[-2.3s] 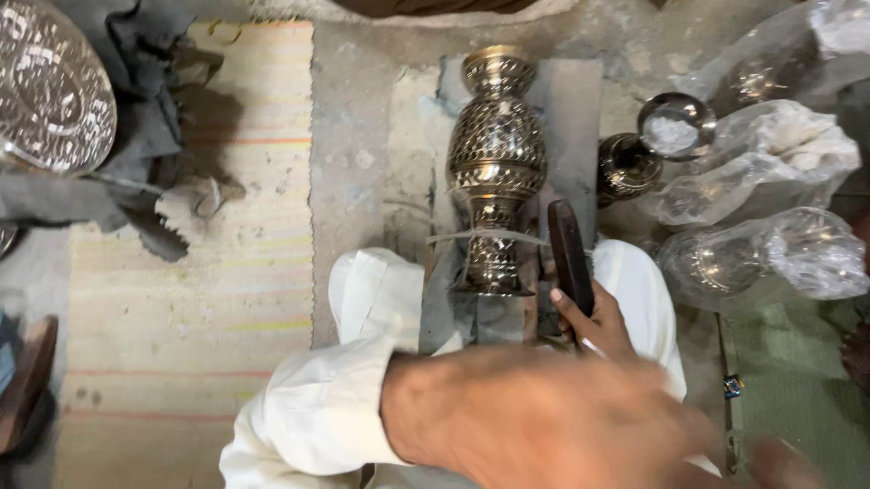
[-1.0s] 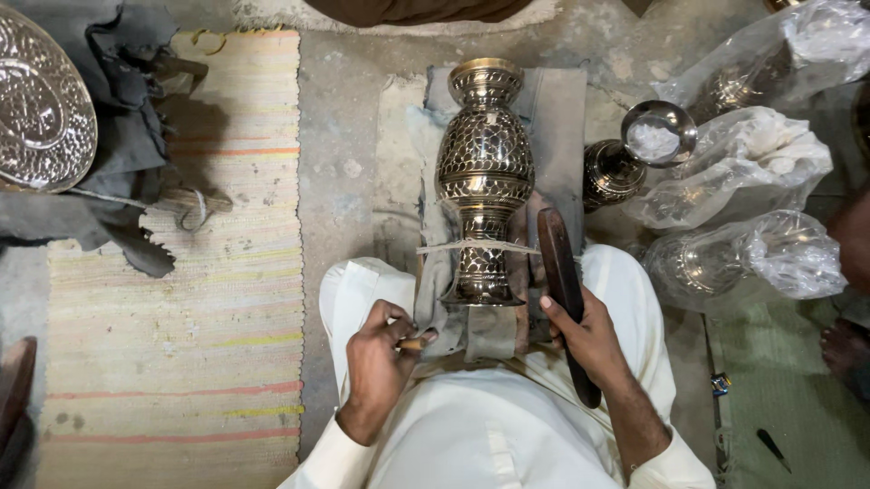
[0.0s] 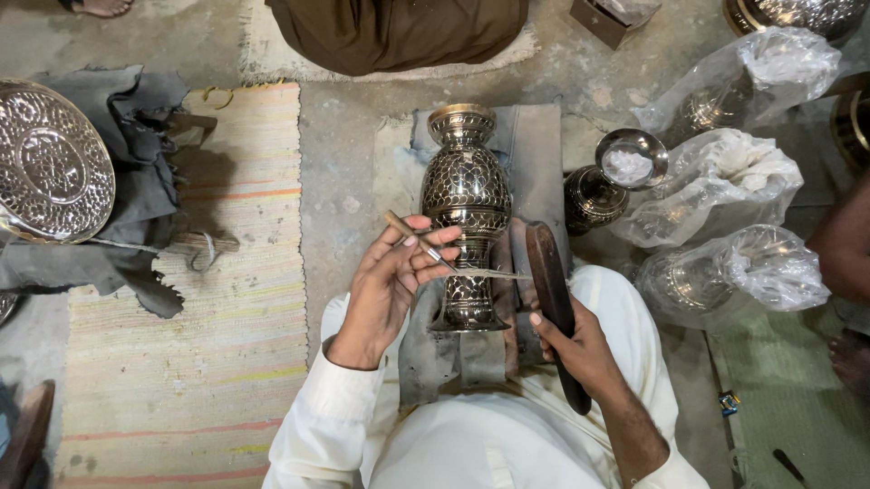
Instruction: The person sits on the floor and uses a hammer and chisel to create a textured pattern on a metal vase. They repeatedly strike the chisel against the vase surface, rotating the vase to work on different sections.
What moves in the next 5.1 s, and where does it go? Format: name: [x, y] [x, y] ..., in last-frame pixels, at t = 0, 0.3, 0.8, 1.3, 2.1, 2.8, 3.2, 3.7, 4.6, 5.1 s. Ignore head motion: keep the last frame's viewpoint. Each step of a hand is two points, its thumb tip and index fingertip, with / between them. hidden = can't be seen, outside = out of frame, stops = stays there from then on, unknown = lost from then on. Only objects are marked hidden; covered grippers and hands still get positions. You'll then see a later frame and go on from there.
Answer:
small wooden-handled chisel: [420, 242] [386, 263] [405, 326] [389, 327] [409, 345] [392, 345] [367, 326] [370, 305] [406, 252] [427, 202]
left hand: [410, 239]/[429, 222] [393, 267]/[408, 247] [414, 324]/[412, 315] [425, 321]/[395, 326] [414, 337]/[424, 292] [424, 332]/[414, 292] [387, 310]/[417, 283] [381, 308]/[385, 294] [408, 260]/[408, 235] [441, 221]/[435, 194]

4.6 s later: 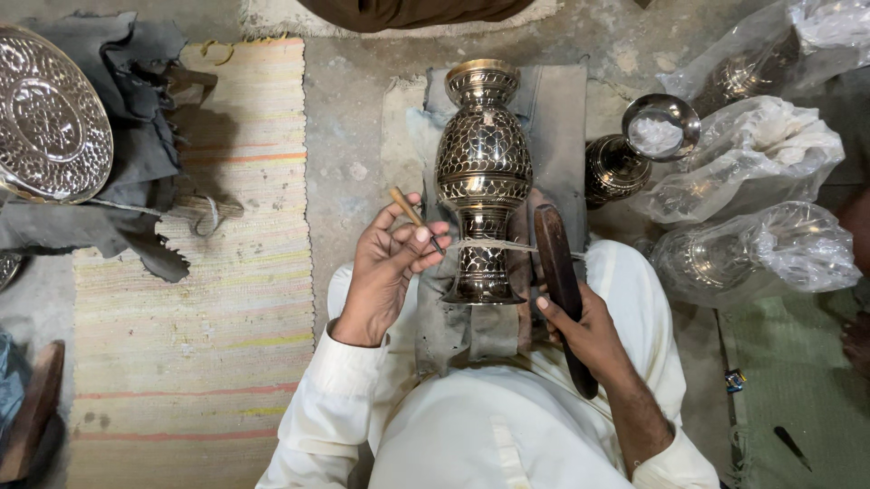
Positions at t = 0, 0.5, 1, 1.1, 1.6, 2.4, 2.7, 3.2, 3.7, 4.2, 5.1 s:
dark wooden mallet stick: [564, 300] [577, 291] [592, 280] [598, 273] [615, 246] [665, 209] [671, 207] [671, 200] [668, 196] [693, 198] [671, 203]
small wooden-handled chisel: [419, 220] [443, 166] [525, 163] [527, 168] [524, 182] [519, 185] [520, 185] [520, 182] [510, 184] [519, 180] [519, 181]
left hand: [420, 228]/[421, 203] [457, 187]/[451, 158] [523, 182]/[531, 144] [525, 187]/[534, 150] [520, 198]/[526, 168] [494, 193]/[523, 171] [504, 199]/[522, 171] [499, 196]/[521, 170] [493, 191]/[518, 167] [486, 191]/[520, 169] [501, 196]/[523, 171]
right hand: [541, 301]/[545, 295] [559, 292]/[552, 281] [580, 282]/[566, 265] [586, 281]/[572, 263] [592, 265]/[601, 240] [658, 231]/[676, 179] [666, 223]/[680, 181] [664, 215]/[683, 168] [663, 208]/[673, 166] [660, 208]/[678, 172] [663, 220]/[683, 189]

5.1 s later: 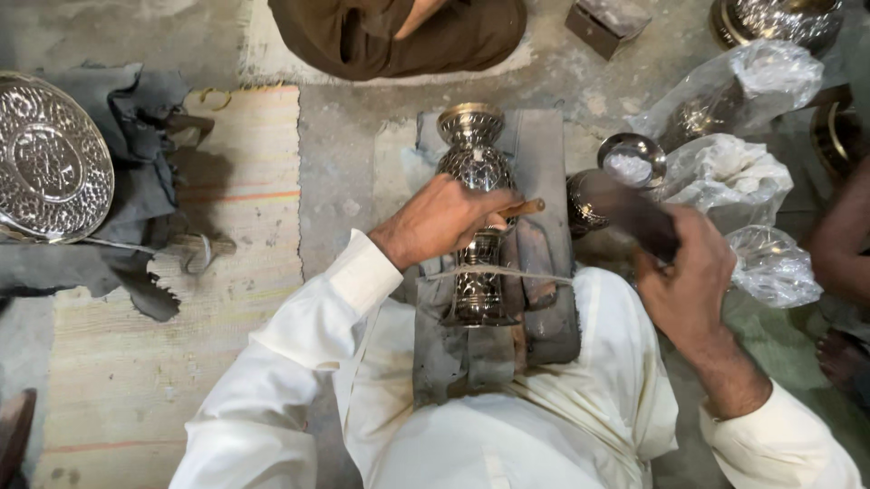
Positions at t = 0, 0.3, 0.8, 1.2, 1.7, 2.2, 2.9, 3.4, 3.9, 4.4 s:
dark wooden mallet stick: [648, 227] [664, 234] [608, 253] [648, 241] [645, 245] [680, 237] [621, 249] [634, 232] [659, 224] [633, 230]
small wooden-handled chisel: [513, 211] [514, 211] [522, 202] [531, 207] [535, 208] [537, 206] [535, 183] [539, 195] stops
left hand: [497, 225]/[516, 201] [492, 219]/[512, 202] [516, 217]/[528, 185] [522, 223]/[536, 197] [523, 223]/[540, 199] [522, 220]/[540, 195] [528, 208]/[537, 179] [530, 216]/[540, 187] stops
right hand: [643, 243]/[658, 215] [641, 246]/[662, 224] [587, 276]/[591, 248] [610, 261]/[633, 240] [632, 257]/[654, 228] [628, 248]/[651, 233] [607, 269]/[624, 249] [622, 245]/[642, 216] [629, 234]/[648, 214] [631, 247]/[646, 218]

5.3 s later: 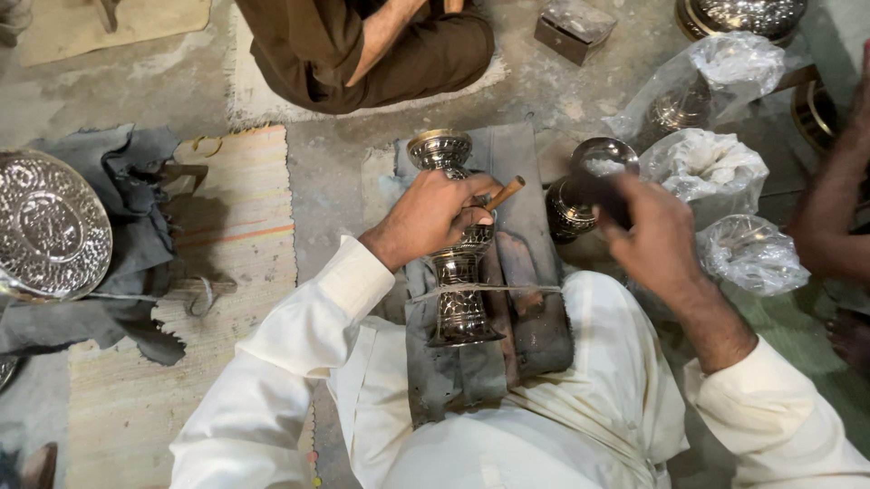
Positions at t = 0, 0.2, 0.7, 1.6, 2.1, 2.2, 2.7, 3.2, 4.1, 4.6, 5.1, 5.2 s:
dark wooden mallet stick: [614, 204] [638, 177] [607, 207] [607, 255] [522, 308] [522, 313] [543, 327] [584, 281] [596, 262] [592, 270] [585, 272] [607, 269]
small wooden-handled chisel: [496, 198] [496, 198] [498, 200] [417, 209] [435, 299] [433, 303] [436, 266] [477, 240] [466, 217] [502, 238] stops
left hand: [493, 219]/[498, 191] [493, 219]/[498, 191] [492, 220]/[496, 194] [429, 226]/[429, 204] [438, 305]/[440, 286] [437, 308]/[439, 289] [448, 279]/[446, 251] [471, 251]/[477, 226] [470, 235]/[477, 203] [493, 251]/[506, 228] [490, 247]/[509, 224] [488, 246]/[509, 225]
right hand: [606, 213]/[619, 179] [606, 205]/[624, 170] [601, 212]/[624, 191] [596, 254]/[589, 245] [500, 341]/[511, 312] [498, 341]/[507, 313] [515, 335]/[527, 303] [567, 302]/[584, 278] [589, 287]/[598, 253] [565, 292]/[583, 271] [576, 286]/[597, 260] [580, 284]/[599, 262]

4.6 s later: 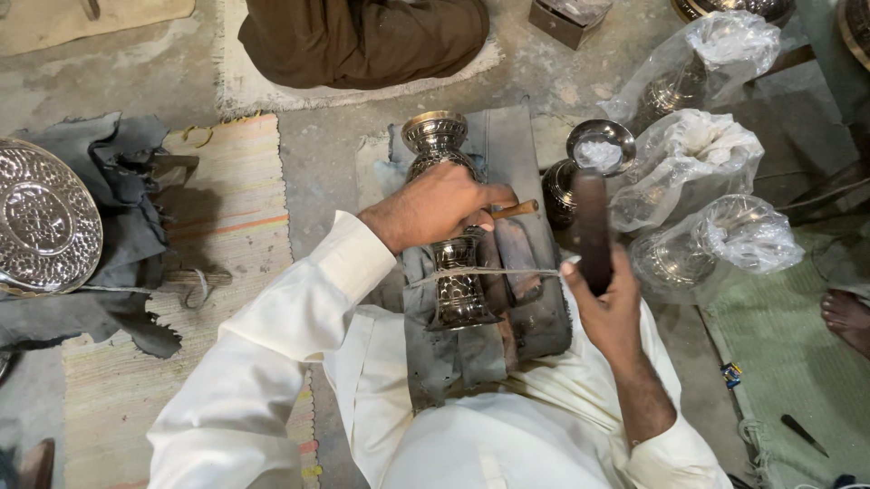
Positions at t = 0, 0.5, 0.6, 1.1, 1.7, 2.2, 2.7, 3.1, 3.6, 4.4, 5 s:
dark wooden mallet stick: [594, 244] [587, 246] [609, 243] [586, 247] [624, 244] [588, 243] [586, 261] [566, 267] [591, 187] [571, 149] [581, 165]
small wooden-handled chisel: [503, 212] [507, 210] [507, 210] [510, 207] [508, 206] [506, 206] [459, 151] [445, 202] [442, 208] [447, 204] [451, 206]
left hand: [494, 226]/[507, 202] [490, 222]/[510, 198] [488, 221]/[510, 199] [494, 223]/[511, 198] [494, 221]/[514, 196] [493, 221]/[515, 195] [459, 178]/[463, 145] [451, 215]/[445, 182] [444, 219]/[438, 196] [437, 220]/[439, 194] [437, 223]/[443, 199]
right hand: [567, 268]/[584, 246] [578, 261]/[598, 234] [582, 260]/[601, 237] [581, 264]/[601, 240] [594, 252]/[616, 232] [589, 265]/[600, 233] [568, 285]/[572, 262] [547, 290]/[548, 266] [564, 205]/[575, 168] [587, 172]/[564, 132] [592, 180]/[569, 140]

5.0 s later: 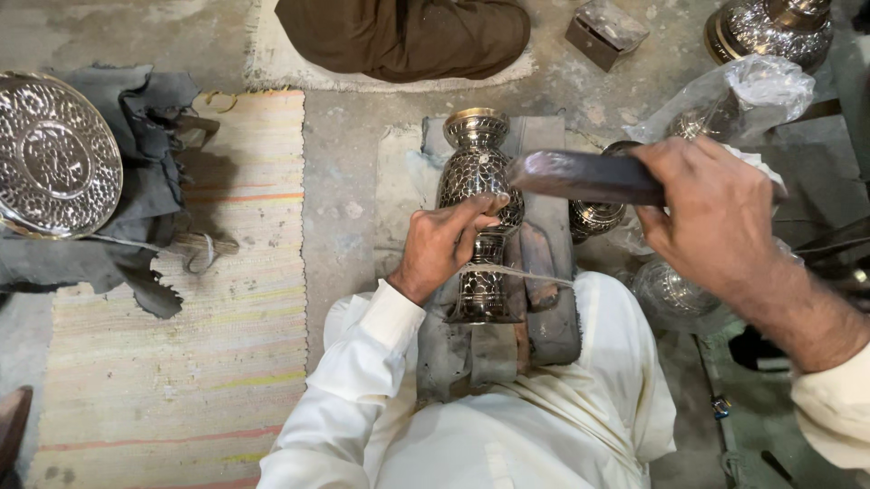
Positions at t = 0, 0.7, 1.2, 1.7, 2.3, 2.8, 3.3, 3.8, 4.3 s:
dark wooden mallet stick: [636, 181] [629, 213] [627, 204] [644, 215] [640, 216] [652, 212] [636, 216] [673, 211] [624, 229]
small wooden-handled chisel: [493, 205] [496, 207] [498, 207] [499, 207] [500, 211] [507, 210] [508, 206] [510, 205] [503, 178]
left hand: [475, 219]/[487, 196] [492, 223]/[497, 194] [475, 220]/[497, 192] [473, 219]/[499, 192] [469, 219]/[499, 195] [495, 221]/[507, 199] [501, 218]/[512, 195] [501, 216]/[516, 194] [496, 200]/[507, 168]
right hand: [644, 197]/[630, 155] [618, 229]/[634, 193] [640, 217]/[642, 177] [644, 226]/[642, 187] [638, 228]/[649, 187] [617, 229]/[637, 195] [637, 234]/[645, 198] [636, 232]/[649, 197] [613, 253]/[625, 222]

